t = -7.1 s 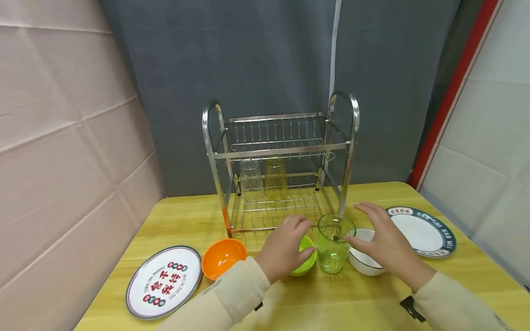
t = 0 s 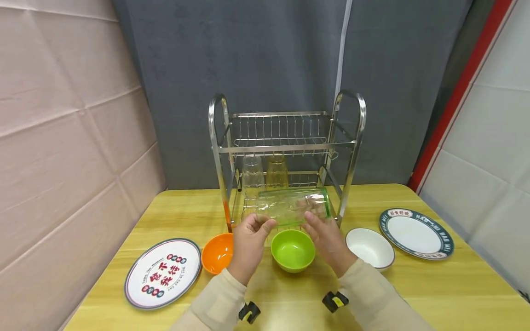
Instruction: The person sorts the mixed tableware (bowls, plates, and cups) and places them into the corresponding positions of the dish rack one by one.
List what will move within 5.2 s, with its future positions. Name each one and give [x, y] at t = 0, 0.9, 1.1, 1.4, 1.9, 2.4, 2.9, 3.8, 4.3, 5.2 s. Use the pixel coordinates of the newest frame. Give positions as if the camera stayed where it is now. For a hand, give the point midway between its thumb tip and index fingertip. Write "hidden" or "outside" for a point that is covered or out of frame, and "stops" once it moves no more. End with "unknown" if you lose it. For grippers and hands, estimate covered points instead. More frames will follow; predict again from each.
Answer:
green transparent cup: [291, 207] [289, 205] [288, 204] [287, 204] [288, 203] [291, 204] [293, 205] [301, 205] [308, 204] [313, 200]
left hand: [274, 222] [273, 223] [273, 222] [271, 221] [271, 222] [271, 222] [268, 220] [254, 216] [238, 211] [222, 198]
right hand: [307, 203] [303, 200] [302, 198] [300, 198] [300, 197] [301, 199] [302, 198] [308, 200] [313, 198] [317, 194]

